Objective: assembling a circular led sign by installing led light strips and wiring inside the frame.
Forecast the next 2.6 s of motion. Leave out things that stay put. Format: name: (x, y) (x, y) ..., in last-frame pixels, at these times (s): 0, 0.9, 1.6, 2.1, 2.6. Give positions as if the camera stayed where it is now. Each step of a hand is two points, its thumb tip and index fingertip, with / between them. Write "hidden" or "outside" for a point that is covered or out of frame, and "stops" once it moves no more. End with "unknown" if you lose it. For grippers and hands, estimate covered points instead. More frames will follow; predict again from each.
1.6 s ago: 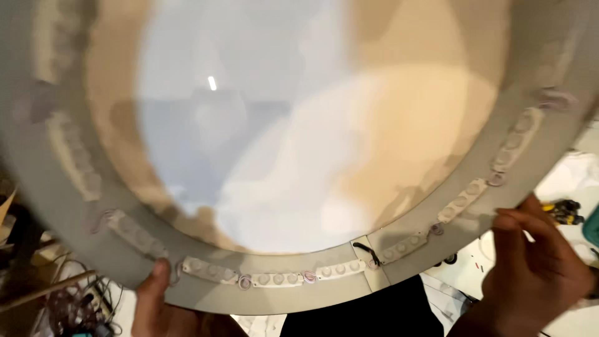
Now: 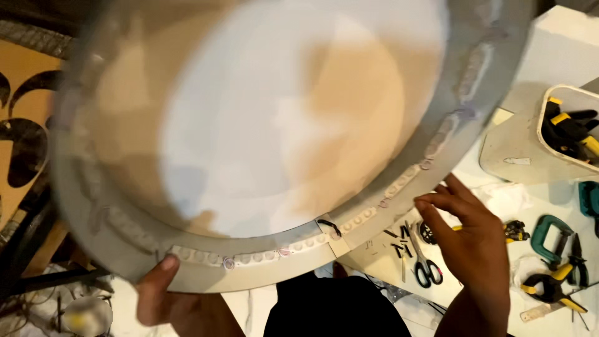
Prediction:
large round sign frame with LED strips: (285, 126) (310, 151) (298, 141) (303, 175) (305, 181)
left hand: (194, 242)/(152, 251) (213, 292)/(157, 235) (215, 275)/(190, 245) (223, 306)/(235, 311) (244, 278)/(244, 307)
right hand: (421, 209)/(421, 200) (339, 222)/(340, 220) (346, 215)/(351, 222) (342, 219)/(346, 224) (343, 222)/(345, 228)

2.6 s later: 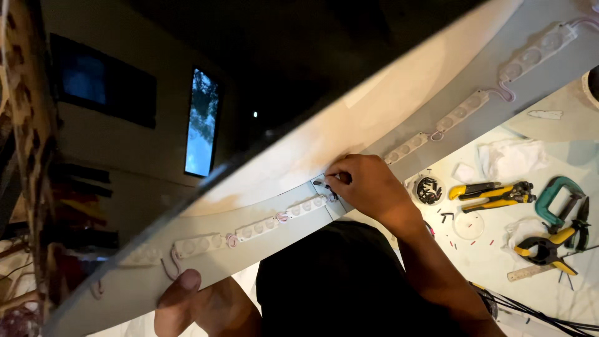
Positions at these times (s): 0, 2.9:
large round sign frame with LED strips: (285, 131) (291, 118)
left hand: (202, 249)/(196, 286) (176, 277)/(164, 234)
right hand: (332, 180)/(334, 187) (331, 173)/(348, 188)

